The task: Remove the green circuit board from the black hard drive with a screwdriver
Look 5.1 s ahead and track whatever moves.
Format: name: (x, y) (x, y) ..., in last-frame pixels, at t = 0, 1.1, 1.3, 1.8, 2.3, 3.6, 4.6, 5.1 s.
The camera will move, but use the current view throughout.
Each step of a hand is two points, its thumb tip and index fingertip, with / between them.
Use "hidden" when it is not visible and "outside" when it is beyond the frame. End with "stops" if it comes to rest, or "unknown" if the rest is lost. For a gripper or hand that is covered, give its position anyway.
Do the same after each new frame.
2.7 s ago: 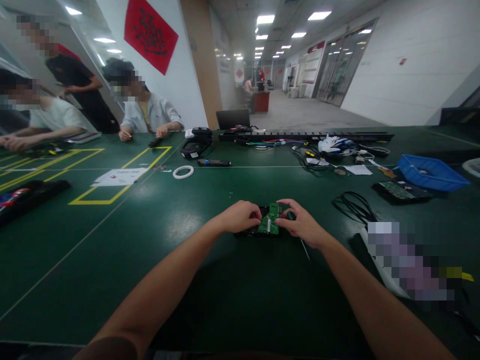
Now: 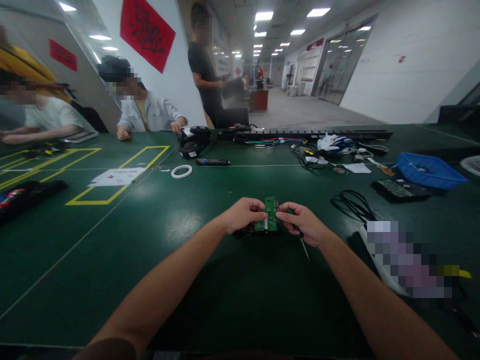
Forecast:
green circuit board: (268, 217) (268, 217) (266, 215) (270, 210) (276, 206) (275, 206) (271, 209) (271, 209)
left hand: (269, 217)/(266, 216) (268, 214)/(268, 209) (267, 212)/(268, 207) (264, 204)/(267, 199) (253, 238)/(263, 201) (256, 230)/(265, 196) stops

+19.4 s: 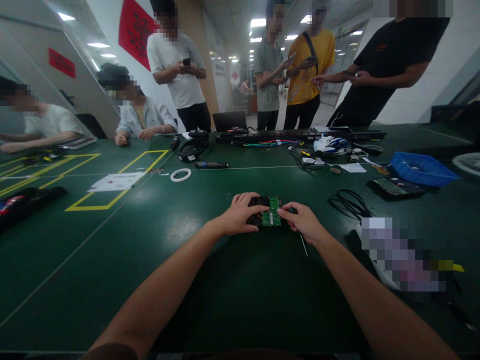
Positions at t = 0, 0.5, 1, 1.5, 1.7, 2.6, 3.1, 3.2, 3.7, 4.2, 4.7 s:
green circuit board: (272, 213) (272, 212) (272, 211) (271, 211) (272, 210) (272, 211) (272, 210) (272, 210) (271, 210) (273, 209) (283, 196)
left hand: (256, 228)/(269, 208) (256, 228)/(270, 210) (257, 227)/(270, 209) (257, 227)/(270, 209) (257, 227)/(270, 210) (258, 227)/(270, 210) (258, 227)/(270, 211) (258, 226)/(270, 211) (258, 226)/(270, 210) (257, 226)/(270, 205) (258, 226)/(268, 193)
right hand: (278, 210)/(280, 210) (278, 210)/(281, 211) (278, 213)/(280, 209) (278, 213)/(280, 208) (279, 212)/(281, 207) (278, 213)/(281, 208) (278, 215)/(282, 210) (278, 214)/(282, 210) (278, 214)/(282, 210) (279, 212)/(282, 212) (285, 202)/(289, 203)

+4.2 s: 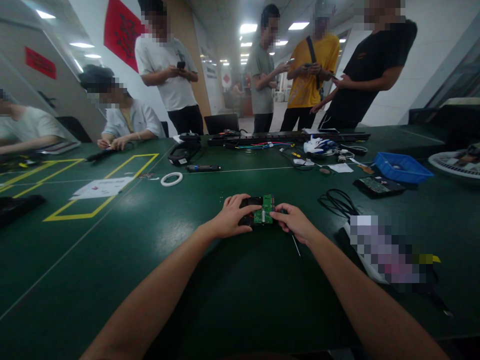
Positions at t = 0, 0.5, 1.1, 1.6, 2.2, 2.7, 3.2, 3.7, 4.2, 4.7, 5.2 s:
green circuit board: (264, 211) (274, 197) (263, 212) stops
left hand: (249, 228)/(261, 207) (250, 228)/(259, 195) (250, 229)/(259, 197) (250, 229)/(262, 206) (250, 228)/(262, 211) stops
right hand: (270, 213)/(273, 213) (276, 204)/(280, 204) (269, 213)/(270, 213) stops

